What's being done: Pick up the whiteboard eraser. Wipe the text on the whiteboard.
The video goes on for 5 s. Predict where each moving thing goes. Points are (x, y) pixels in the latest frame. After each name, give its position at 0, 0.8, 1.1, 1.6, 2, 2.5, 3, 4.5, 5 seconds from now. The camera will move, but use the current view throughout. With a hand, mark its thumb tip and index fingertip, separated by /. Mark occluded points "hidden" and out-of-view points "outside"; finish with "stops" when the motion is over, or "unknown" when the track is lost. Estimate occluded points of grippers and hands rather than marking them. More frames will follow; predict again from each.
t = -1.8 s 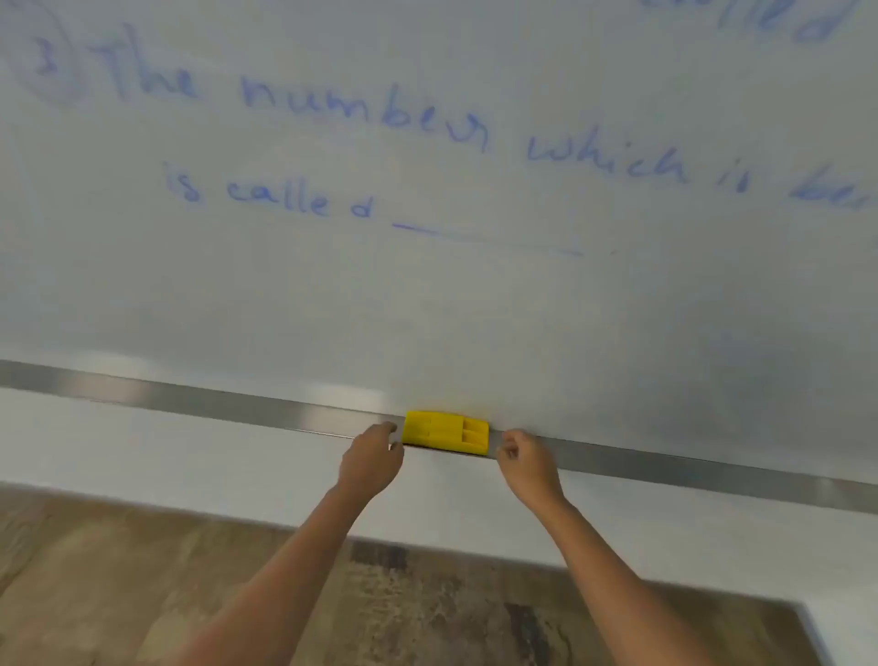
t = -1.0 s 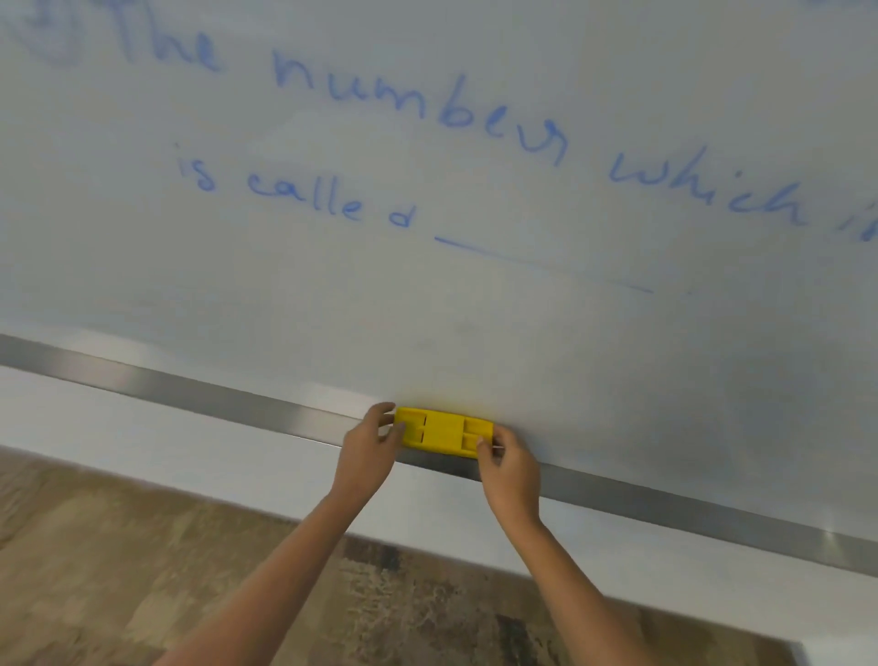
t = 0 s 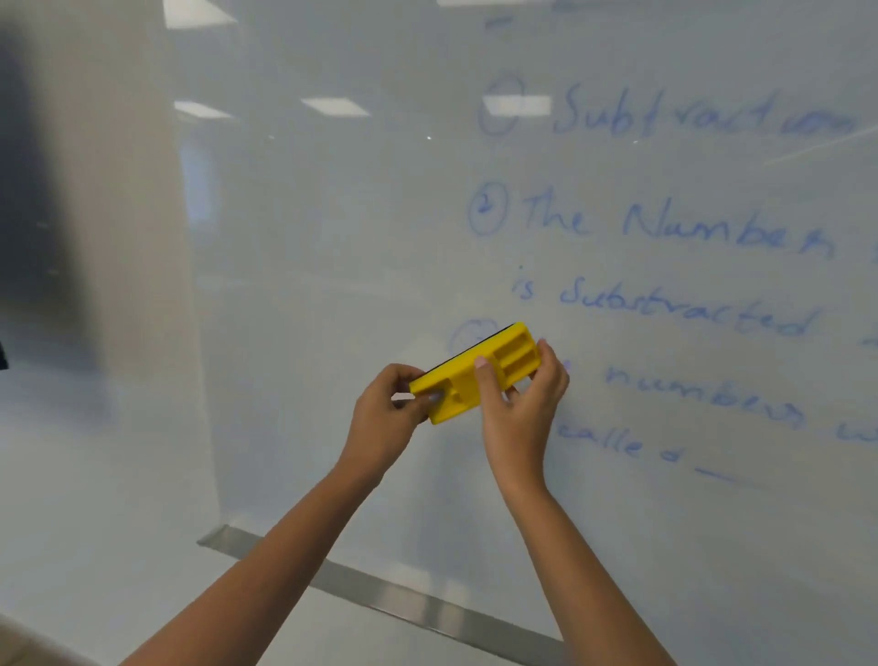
yellow whiteboard eraser: (476, 372) (550, 71) (473, 6) outside outside outside outside outside (481, 114)
left hand: (435, 395)/(428, 382) (424, 133)/(413, 99) (421, 64)/(400, 15) (412, 72)/(390, 24) (412, 75)/(391, 26) (410, 74)/(390, 26) (412, 76)/(391, 27) (424, 121)/(406, 75) (410, 164)/(395, 121)
right hand: (479, 361)/(535, 336) (517, 97)/(580, 43) (477, 48)/outside outside (486, 14)/outside (472, 30)/outside (464, 30)/outside (544, 22)/outside (499, 156)/(498, 107)

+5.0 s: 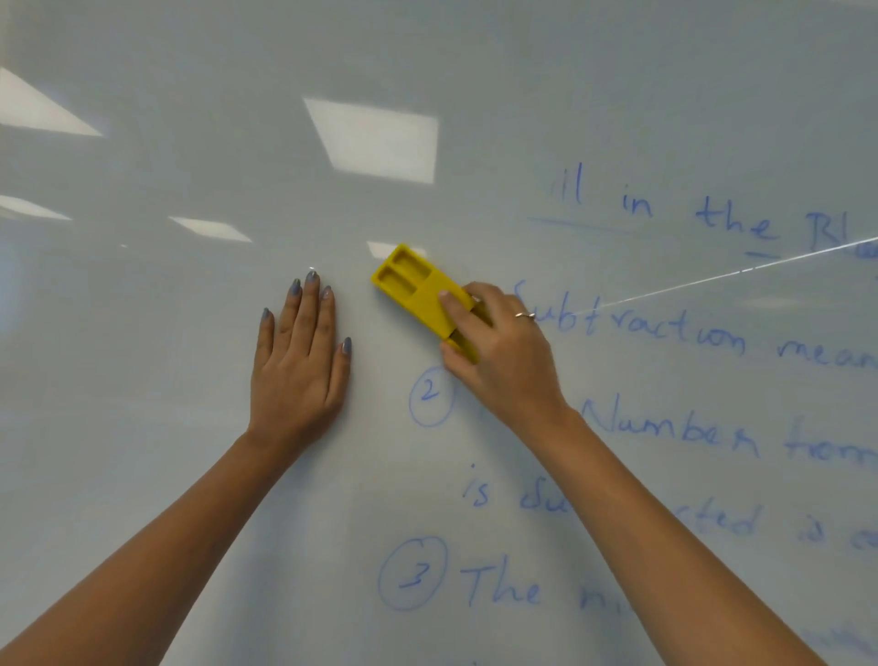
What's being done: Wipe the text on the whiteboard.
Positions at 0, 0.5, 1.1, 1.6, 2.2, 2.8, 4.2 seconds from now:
yellow whiteboard eraser: (431, 299) (418, 312) (434, 329) (393, 420) (413, 429) (424, 451) (447, 542)
left hand: (338, 341)/(320, 290) (336, 342)/(321, 291) (334, 343)/(318, 292) (321, 404)/(308, 353) (318, 405)/(308, 353) (316, 405)/(308, 354) (286, 538)/(279, 490)
right hand: (451, 345)/(450, 296) (438, 358)/(434, 309) (453, 374)/(452, 325) (416, 460)/(410, 414) (424, 467)/(432, 425) (429, 494)/(440, 450) (442, 584)/(462, 533)

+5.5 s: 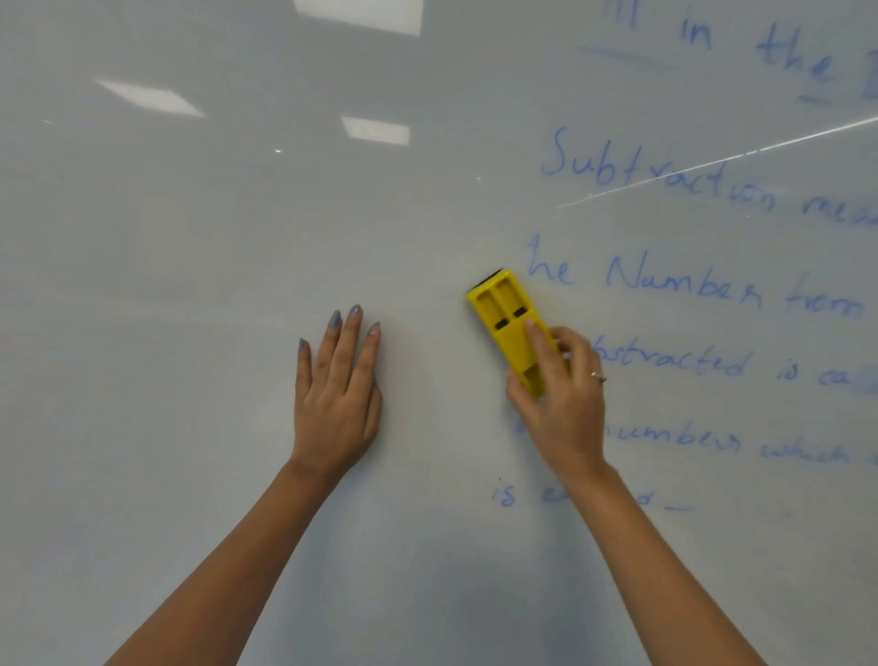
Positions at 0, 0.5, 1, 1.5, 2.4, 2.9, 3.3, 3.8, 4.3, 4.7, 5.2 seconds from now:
yellow whiteboard eraser: (517, 332) (494, 381) (488, 380) (533, 241) (554, 267) (498, 273) (648, 155) (577, 157) (672, 125) (642, 136) (547, 183)
left hand: (356, 372)/(365, 320) (411, 347)/(406, 300) (412, 347)/(404, 301) (411, 347)/(404, 301) (411, 349)/(404, 302) (421, 287)/(409, 240) (474, 204)/(462, 146) stops
right hand: (518, 368)/(534, 319) (510, 411)/(507, 365) (502, 414)/(499, 367) (532, 284)/(550, 227) (563, 305)/(569, 250) (515, 311)/(516, 278) (640, 200)/(665, 159) (571, 205)/(590, 159) (644, 160)/(681, 118) (632, 184)/(658, 135) (545, 229)/(557, 181)

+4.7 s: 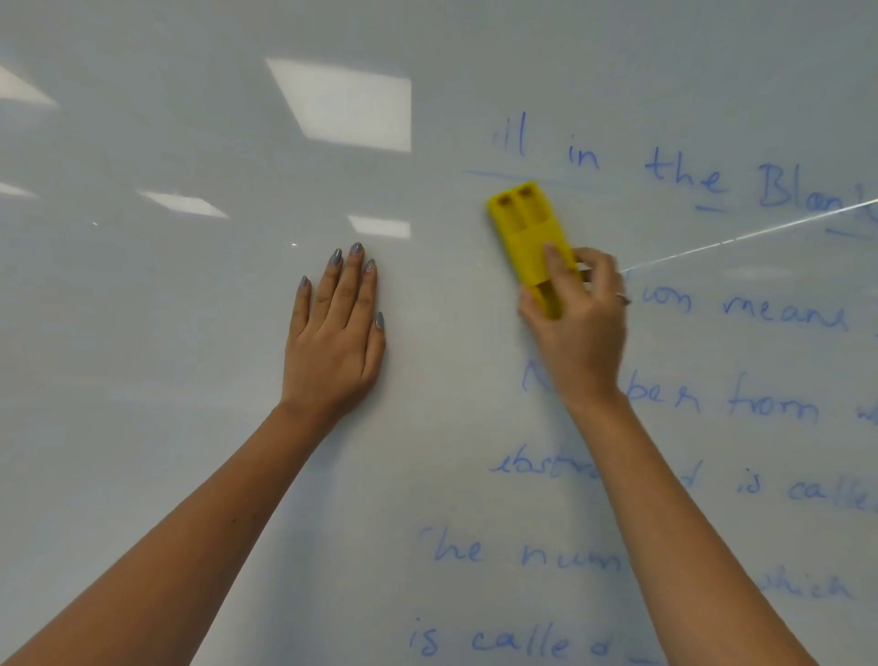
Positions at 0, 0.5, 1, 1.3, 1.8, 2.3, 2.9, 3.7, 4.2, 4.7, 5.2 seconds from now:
yellow whiteboard eraser: (534, 247) (442, 292) (499, 168) (564, 118) (605, 107) (555, 116) (418, 168) (553, 179) (769, 162) (643, 174) (658, 153)
left hand: (371, 314)/(362, 261) (371, 313)/(364, 262) (396, 252)/(384, 203) (396, 256)/(384, 206) (395, 256)/(383, 205) (394, 257)/(382, 206) (386, 260)/(380, 215) (457, 250)/(443, 199) (492, 253)/(477, 202) stops
right hand: (532, 290)/(550, 246) (446, 335)/(451, 290) (513, 209)/(522, 165) (550, 154)/(576, 109) (590, 143)/(619, 103) (558, 159)/(570, 116) (434, 215)/(432, 169) (561, 226)/(568, 181) (744, 196)/(782, 161) (650, 221)/(661, 175) (640, 193)/(664, 153)

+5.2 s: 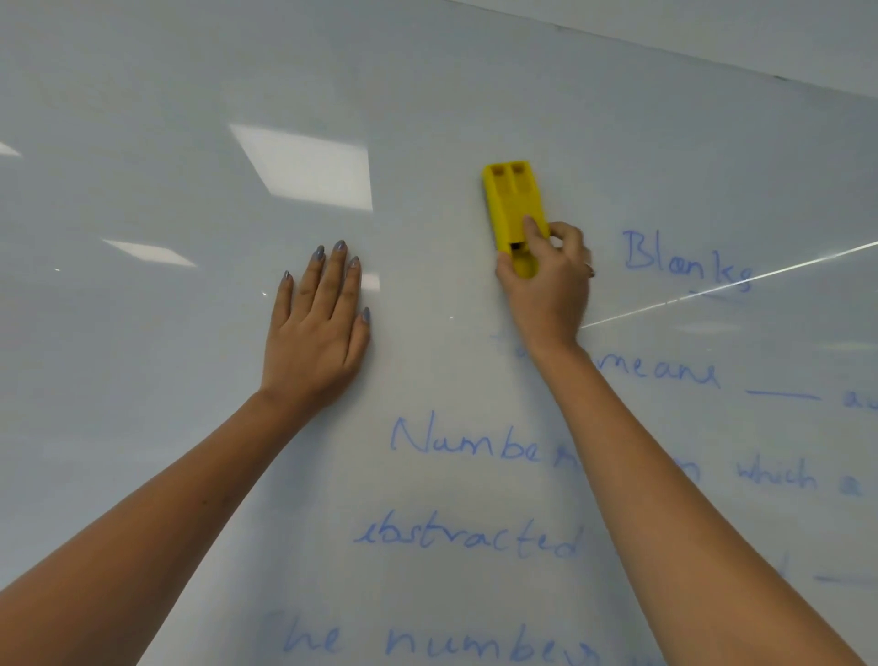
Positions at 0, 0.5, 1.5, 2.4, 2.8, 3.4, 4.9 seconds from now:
yellow whiteboard eraser: (517, 218) (476, 257) (575, 306) (439, 365) (478, 353) (466, 378) (423, 421)
left hand: (358, 309)/(348, 259) (357, 310)/(348, 261) (342, 323)/(344, 279) (328, 350)/(331, 300) (276, 401)/(281, 348) (236, 448)/(237, 393) (236, 449)/(237, 393)
right hand: (504, 254)/(525, 218) (486, 302)/(494, 261) (561, 342)/(585, 306) (451, 409)/(450, 365) (484, 399)/(490, 355) (474, 424)/(483, 380) (427, 466)/(435, 424)

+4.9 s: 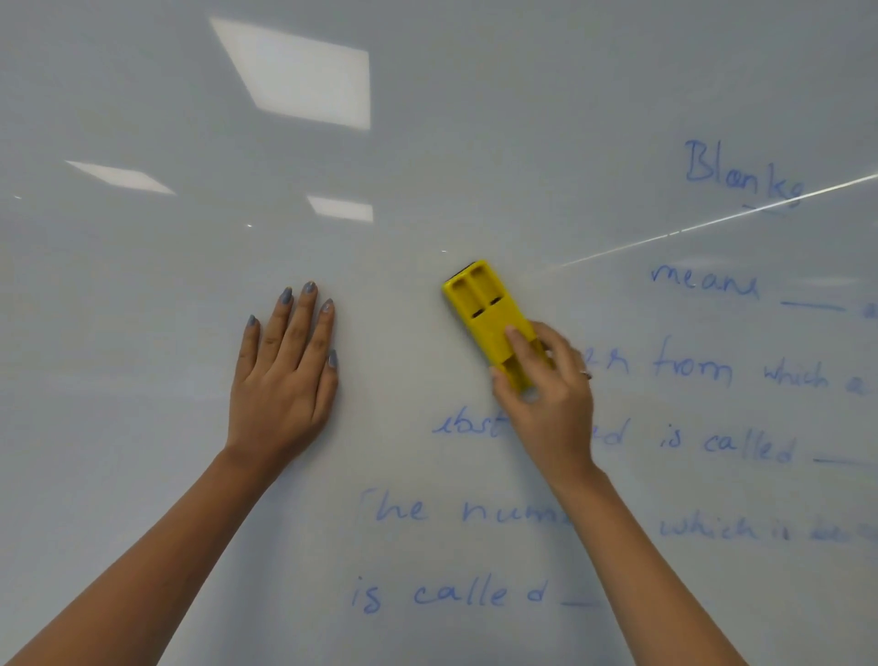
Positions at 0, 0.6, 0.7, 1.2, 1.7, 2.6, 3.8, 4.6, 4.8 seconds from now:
yellow whiteboard eraser: (497, 325) (491, 372) (442, 412) (503, 376) (525, 374) (425, 415) (432, 462) (403, 519) (345, 634)
left hand: (323, 351)/(319, 299) (306, 394)/(303, 343) (300, 411)/(296, 360) (291, 432)/(287, 383) (291, 434)/(287, 383) (281, 443)/(282, 394) (263, 491)/(256, 443) stops
right hand: (500, 366)/(510, 327) (498, 410)/(506, 372) (464, 448)/(458, 411) (504, 416)/(516, 375) (529, 413)/(538, 372) (442, 453)/(435, 410) (450, 497)/(446, 459) (424, 552)/(416, 518) (381, 657)/(350, 636)

